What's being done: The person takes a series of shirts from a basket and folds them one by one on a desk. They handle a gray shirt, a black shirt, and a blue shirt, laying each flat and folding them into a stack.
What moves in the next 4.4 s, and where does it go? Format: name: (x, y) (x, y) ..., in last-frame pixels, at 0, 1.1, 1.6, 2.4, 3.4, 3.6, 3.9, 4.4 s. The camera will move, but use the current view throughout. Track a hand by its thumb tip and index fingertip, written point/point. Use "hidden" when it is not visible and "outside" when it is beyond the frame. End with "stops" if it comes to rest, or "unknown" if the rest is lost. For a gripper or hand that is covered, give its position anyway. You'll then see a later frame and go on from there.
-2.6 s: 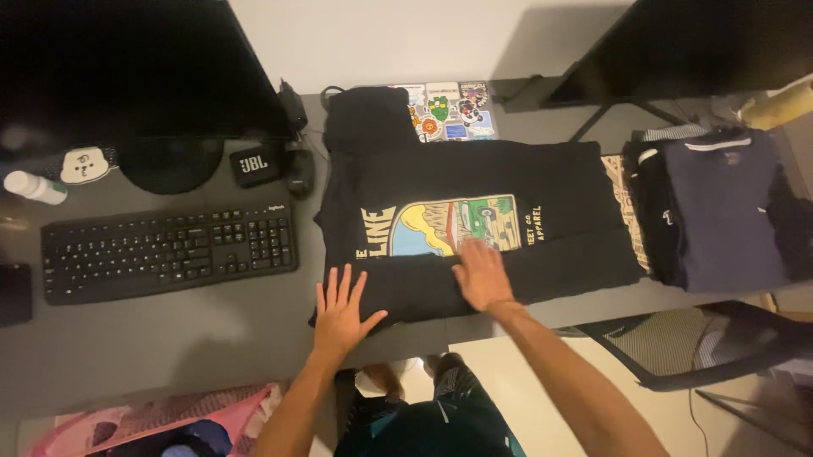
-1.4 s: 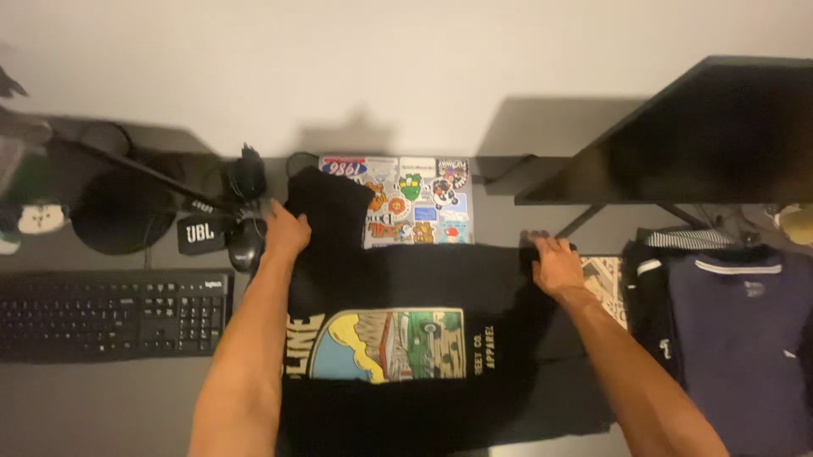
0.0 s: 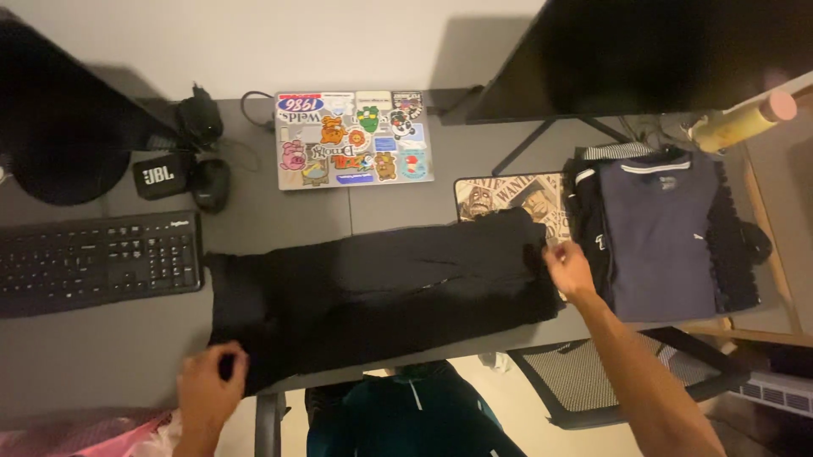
black T-shirt with graphic print: (385, 298) (396, 288) (391, 293) (398, 292) (384, 291) (383, 294) (402, 292) (360, 286)
left hand: (252, 357)/(240, 350) (293, 270)/(270, 248) (296, 267)/(270, 243) (296, 387)/(293, 359) (331, 302)/(303, 274) (342, 308)/(306, 276) (352, 304)/(318, 273) (259, 267)/(297, 272)
right hand: (543, 253)/(553, 255) (504, 225)/(505, 205) (531, 210)/(542, 209) (343, 352)/(332, 339) (531, 241)/(570, 253) (530, 249)/(569, 260) (551, 243)/(564, 246) (412, 250)/(435, 230)

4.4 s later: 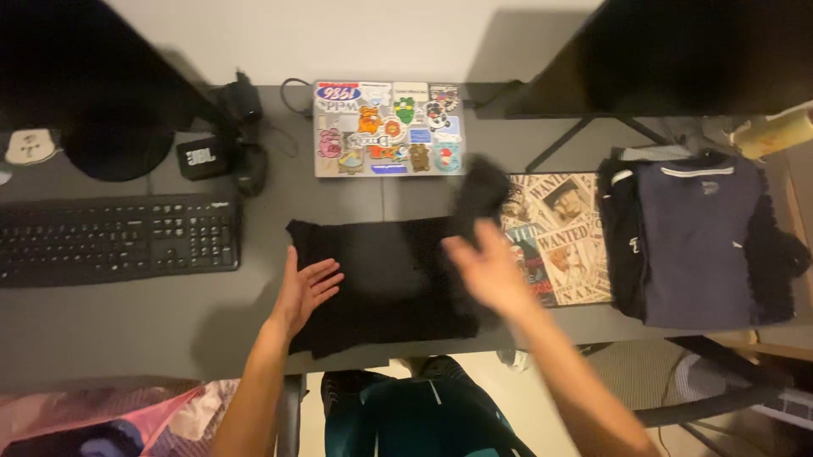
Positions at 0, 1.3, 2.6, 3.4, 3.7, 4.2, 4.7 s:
black T-shirt with graphic print: (394, 277) (364, 278) (374, 279) (333, 272) (389, 335) (590, 322) (691, 240)
left hand: (294, 250)/(328, 258) (318, 326)/(305, 327) (340, 237)/(323, 212) (309, 275)/(339, 273) (319, 346)/(347, 341) (507, 262)/(531, 280) (664, 191)/(672, 203)
right hand: (449, 245)/(471, 226) (313, 210)/(318, 208) (416, 245)/(430, 217) (335, 338)/(332, 312) outside/(397, 438) outside/(695, 445) (747, 342)/(748, 327)

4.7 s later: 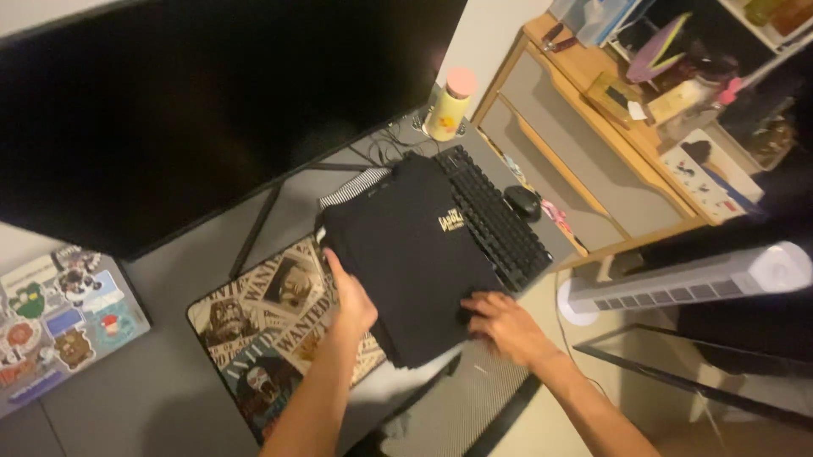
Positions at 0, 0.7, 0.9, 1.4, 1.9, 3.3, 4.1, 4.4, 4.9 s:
black T-shirt with graphic print: (413, 260) (416, 263) (418, 261) (438, 257) stops
left hand: (334, 250)/(370, 242) (408, 274)/(379, 243) (382, 291)/(356, 258) outside outside outside unknown
right hand: (485, 339)/(475, 327) (411, 272)/(432, 228) (411, 274)/(435, 233) outside/(254, 426) outside unknown

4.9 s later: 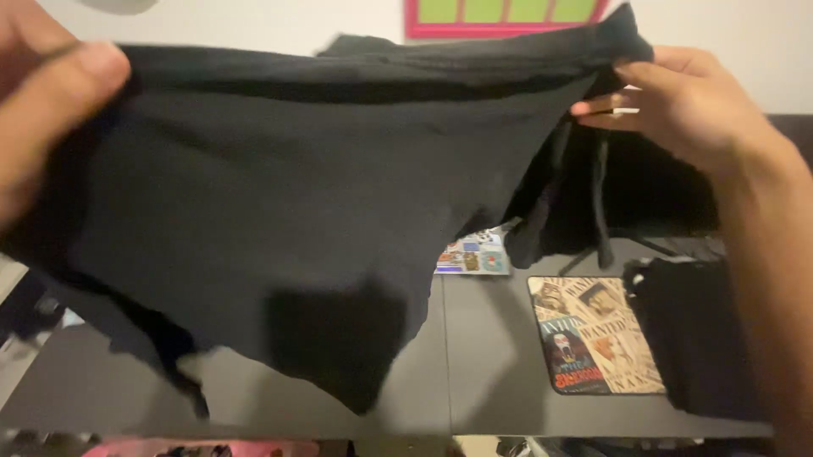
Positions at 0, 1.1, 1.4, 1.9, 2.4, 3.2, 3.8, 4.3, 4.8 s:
plain black T-shirt: (305, 203) (530, 245) (522, 243) (524, 226) (668, 239) (459, 299) (456, 317) (460, 329) (469, 328)
left hand: (111, 68)/(135, 96) (433, 205)/(421, 191) (417, 177)/(431, 177) (452, 191)/(435, 171) (582, 318)/(570, 290) (360, 331)/(354, 329) (396, 404)/(379, 404) outside outside/(362, 455)
right hand: (622, 62)/(597, 77) (706, 160)/(706, 152) (686, 173)/(677, 169) (742, 182)/(745, 176) (774, 95)/(767, 81) (396, 223)/(401, 197) (565, 388)/(586, 399) (594, 413)/(600, 419) (621, 443)/(619, 431)

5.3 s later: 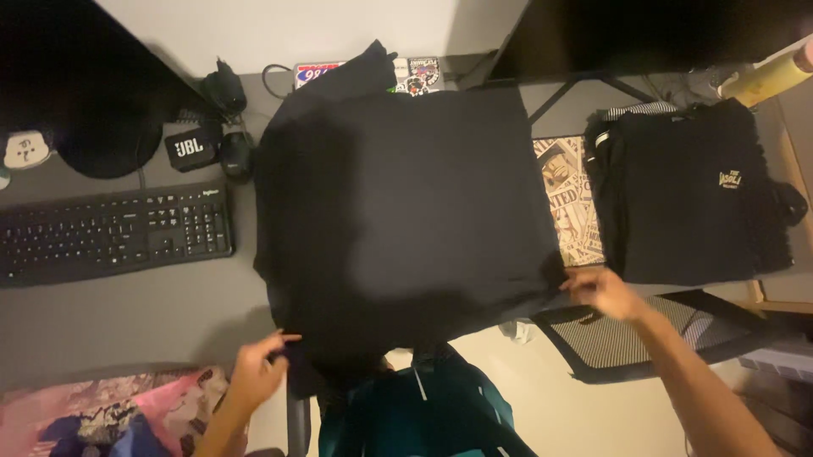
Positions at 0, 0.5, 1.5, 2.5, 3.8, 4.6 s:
plain black T-shirt: (406, 216) (403, 186) (386, 201) (398, 190) (392, 196) (392, 189)
left hand: (280, 359)/(285, 346) (285, 258)/(263, 263) (302, 225)/(274, 232) (254, 214)/(275, 246) (265, 230)/(269, 242) (258, 234)/(245, 227)
right hand: (573, 289)/(570, 292) (548, 210)/(551, 217) (528, 211)/(536, 209) (333, 249)/(344, 250) (370, 219)/(376, 227) (362, 221)/(380, 219)

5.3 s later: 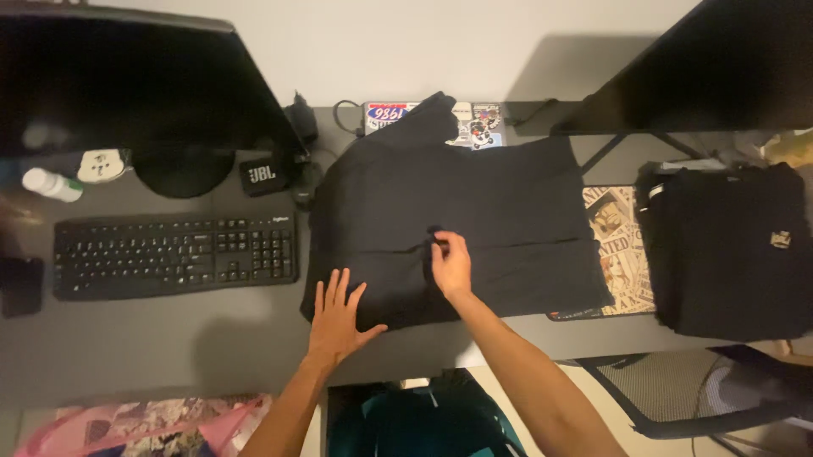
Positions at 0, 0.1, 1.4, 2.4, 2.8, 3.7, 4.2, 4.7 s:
plain black T-shirt: (455, 228) (451, 233) (440, 252) (444, 252) (441, 284) (437, 294) (444, 281) (436, 280)
left hand: (384, 327)/(364, 281) (385, 322)/(366, 280) (377, 261)/(357, 241) (359, 122)/(353, 118) (340, 330)/(335, 318) (365, 272)/(343, 251) (426, 314)/(411, 295) (408, 301)/(396, 282)
right hand: (438, 248)/(442, 240) (452, 257)/(455, 249) (558, 249)/(564, 236) (544, 170)/(548, 159) (561, 251)/(555, 231) (553, 211)/(563, 213) (526, 264)/(529, 256) (545, 207)/(560, 204)

